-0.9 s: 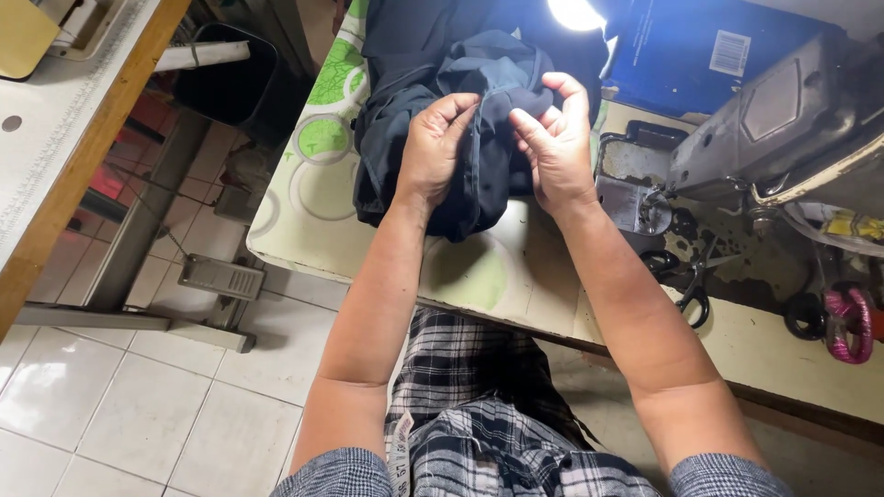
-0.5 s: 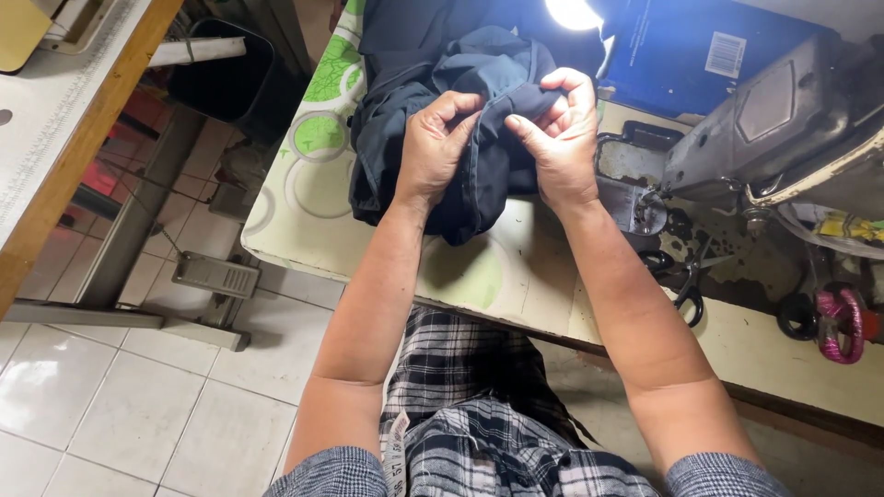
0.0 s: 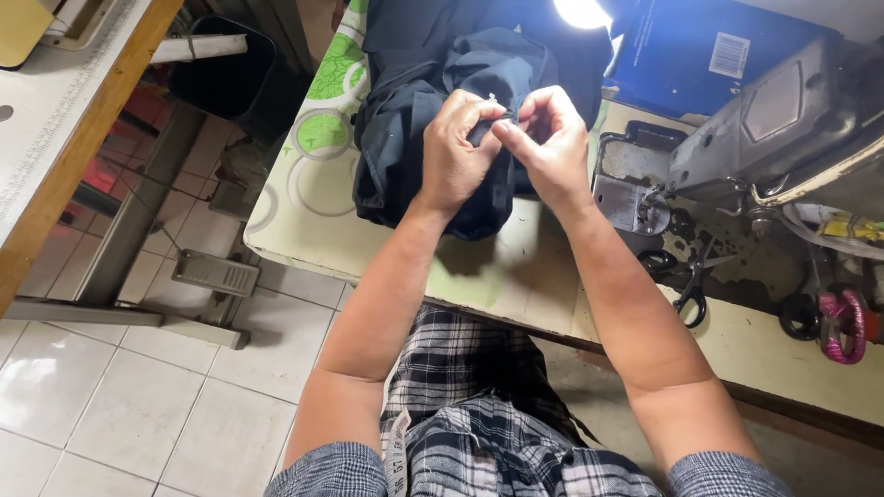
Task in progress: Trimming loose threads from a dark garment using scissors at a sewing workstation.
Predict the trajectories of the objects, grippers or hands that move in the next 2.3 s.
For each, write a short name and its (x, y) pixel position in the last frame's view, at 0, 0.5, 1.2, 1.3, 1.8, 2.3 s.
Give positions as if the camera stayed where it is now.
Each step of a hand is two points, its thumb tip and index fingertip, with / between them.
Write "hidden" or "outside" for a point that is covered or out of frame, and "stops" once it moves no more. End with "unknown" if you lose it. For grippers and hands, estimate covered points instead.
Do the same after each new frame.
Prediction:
left hand: (504, 122)/(501, 113) (499, 112)/(497, 113) (483, 95)/(485, 80) (468, 88)/(469, 81) (451, 80)/(433, 63) (493, 116)/(499, 108)
right hand: (496, 124)/(524, 121) (514, 119)/(519, 118) stops

